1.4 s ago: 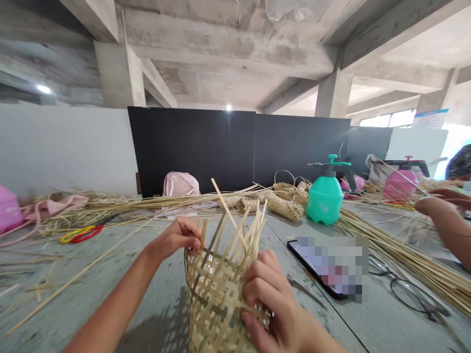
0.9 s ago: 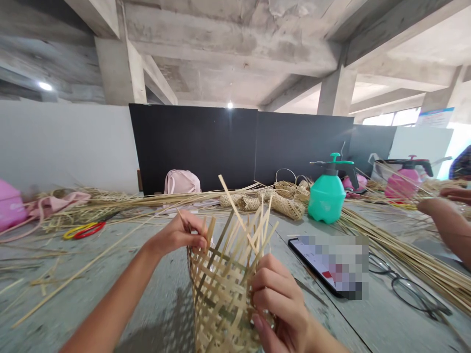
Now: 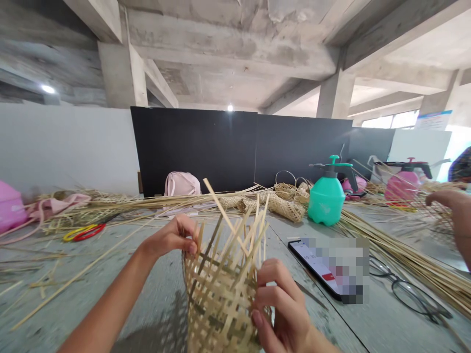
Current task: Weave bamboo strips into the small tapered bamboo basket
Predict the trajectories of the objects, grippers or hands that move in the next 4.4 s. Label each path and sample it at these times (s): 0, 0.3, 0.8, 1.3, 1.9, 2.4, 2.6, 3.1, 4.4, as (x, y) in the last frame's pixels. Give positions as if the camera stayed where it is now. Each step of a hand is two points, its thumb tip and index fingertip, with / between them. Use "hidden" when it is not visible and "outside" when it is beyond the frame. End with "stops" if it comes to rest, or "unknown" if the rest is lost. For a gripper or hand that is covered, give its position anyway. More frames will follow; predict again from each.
left hand: (199, 251)/(197, 254) (186, 254)/(185, 256) (188, 256)/(185, 257) (189, 255)/(187, 257) (195, 256)/(193, 259) (197, 258)/(196, 260) (198, 258)/(197, 260) (196, 257)/(195, 259) (200, 255)/(198, 258)
right hand: (259, 310)/(259, 316) (252, 319)/(251, 311) (246, 321)/(255, 321) (251, 315)/(259, 320) (248, 325)/(240, 299) (249, 322)/(245, 310) (251, 319)/(252, 310) (262, 297)/(258, 281) (252, 273)/(252, 269)

